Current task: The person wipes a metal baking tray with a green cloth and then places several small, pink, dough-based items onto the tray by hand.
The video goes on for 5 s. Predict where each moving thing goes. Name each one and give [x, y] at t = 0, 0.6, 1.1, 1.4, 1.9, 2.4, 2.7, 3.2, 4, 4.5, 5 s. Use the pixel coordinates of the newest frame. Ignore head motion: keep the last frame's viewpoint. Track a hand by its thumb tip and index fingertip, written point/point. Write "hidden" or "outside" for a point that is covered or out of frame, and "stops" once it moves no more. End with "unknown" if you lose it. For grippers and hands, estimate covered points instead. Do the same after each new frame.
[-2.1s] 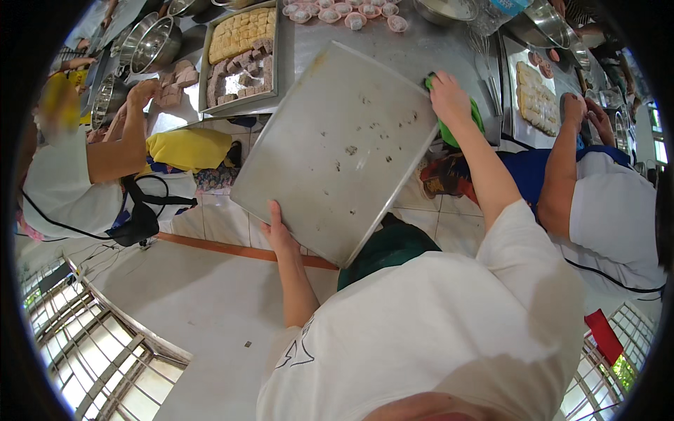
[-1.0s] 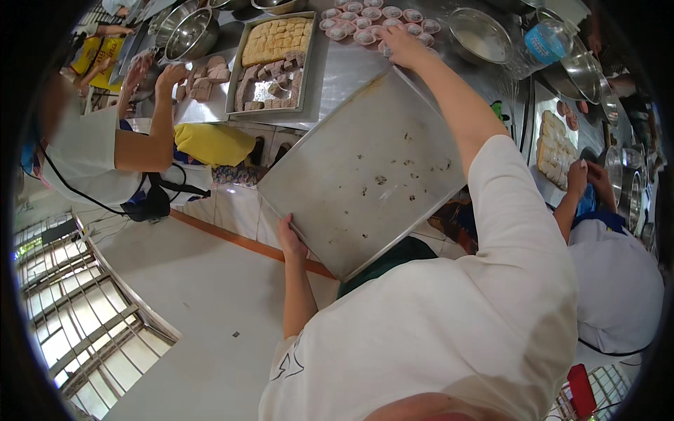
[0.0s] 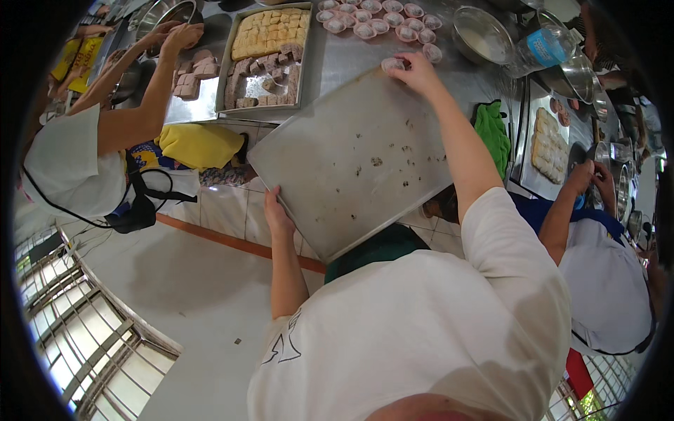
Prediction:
pastry in pink paper cup: [432, 53] [432, 53] [429, 51] [423, 72] [412, 90] stops
pastry in pink paper cup: [427, 37] [427, 37] [427, 37] [427, 37] [427, 37] [420, 35] [427, 37] [428, 113] [425, 118] stops
pastry in pink paper cup: [406, 34] [406, 34] [406, 34] [406, 34] [406, 34] [406, 34] [406, 34] [406, 34] [402, 31] [381, 62] [376, 79]
left hand: [274, 187]/[280, 180] [275, 186]/[277, 178] [271, 189]/[274, 182] [272, 193]/[273, 186] [271, 194]/[273, 186] [274, 199]/[274, 193] [274, 198]/[274, 191] [272, 192]/[273, 187] [278, 202]/[275, 196] stops
right hand: [387, 73]/[394, 57] [392, 75]/[397, 57] [418, 56]/[439, 41] [418, 76]/[434, 56] [411, 77]/[426, 54] [412, 39]/[425, 20] [418, 44]/[430, 24] [423, 122]/[434, 96] [391, 36]/[408, 19] [380, 67]/[386, 40] [375, 79]/[374, 52]

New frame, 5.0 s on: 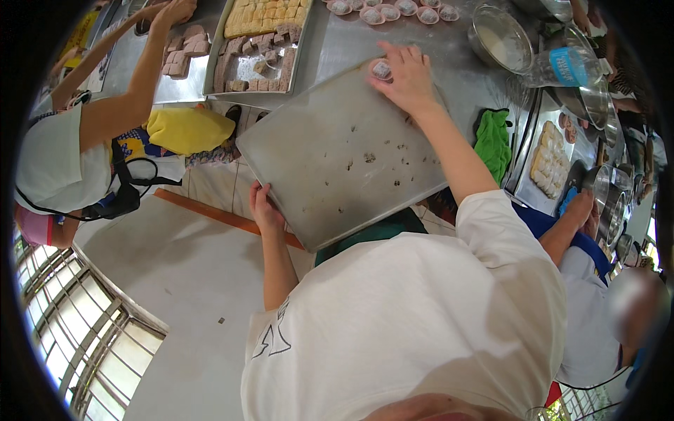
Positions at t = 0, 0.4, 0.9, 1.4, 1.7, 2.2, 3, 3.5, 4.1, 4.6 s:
pastry in pink paper cup: [428, 16] [426, 15] [425, 21] [391, 94] stops
pastry in pink paper cup: [373, 16] [373, 16] [373, 16] [373, 16] [373, 16] [369, 15] [361, 27] [359, 81] stops
pastry in pink paper cup: [390, 12] [390, 12] [390, 12] [390, 12] [390, 12] hidden hidden hidden [385, 14] [372, 62]
right hand: [379, 69]/[383, 41] [415, 19]/[435, 5] [419, 28]/[432, 16] [391, 105]/[397, 85] [387, 93]/[398, 68] [370, 27]/[374, 3] [364, 34]/[362, 17] [363, 88]/[357, 72] [383, 19]/[389, 2] [377, 71]/[378, 52]

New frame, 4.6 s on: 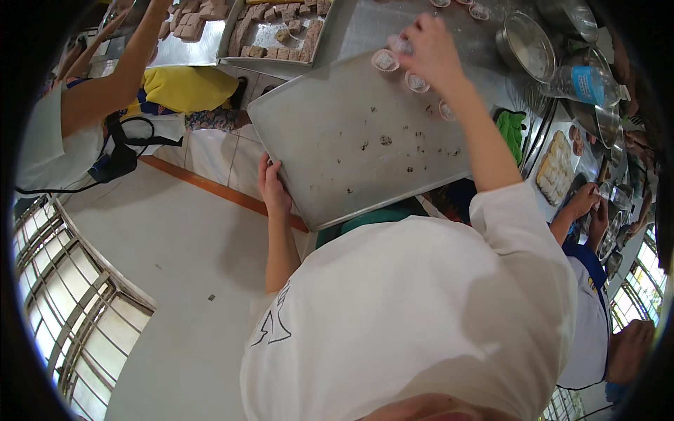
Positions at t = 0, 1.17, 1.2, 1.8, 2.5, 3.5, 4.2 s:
pastry in pink paper cup: [400, 44] [396, 85] stops
pastry in pink paper cup: hidden [439, 1] [441, 1] [440, 74] [426, 103] stops
pastry in pink paper cup: hidden hidden hidden hidden hidden [444, 37] [401, 105]
right hand: [404, 53]/[408, 35] [436, 2]/outside [437, 1]/outside [435, 77]/[441, 63] [435, 93]/[441, 77] [437, 44]/[451, 31] [398, 117]/[405, 97]

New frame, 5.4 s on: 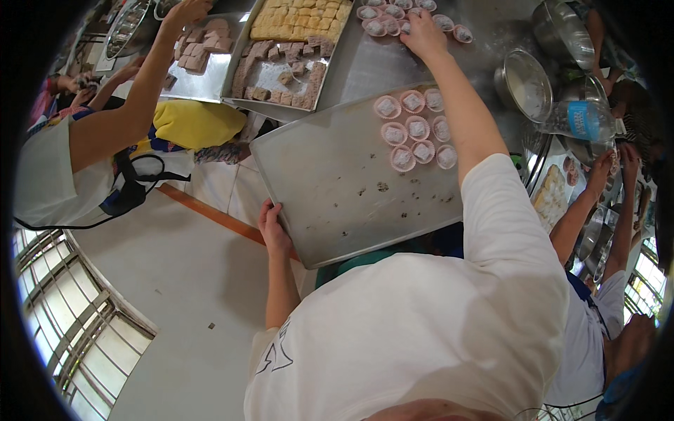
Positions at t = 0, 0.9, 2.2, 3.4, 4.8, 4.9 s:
pastry in pink paper cup: [406, 27] [377, 115] [368, 111] stops
pastry in pink paper cup: [391, 26] [391, 26] [392, 27] [367, 136] [370, 154] [370, 154]
pastry in pink paper cup: [375, 28] [375, 28] [375, 28] [375, 28] [374, 153] [375, 159]
right hand: [403, 35]/[410, 17] [378, 121]/[382, 105] [386, 34]/[392, 15] [368, 144]/[368, 119] [375, 158]/[381, 128] [375, 167]/[379, 139]

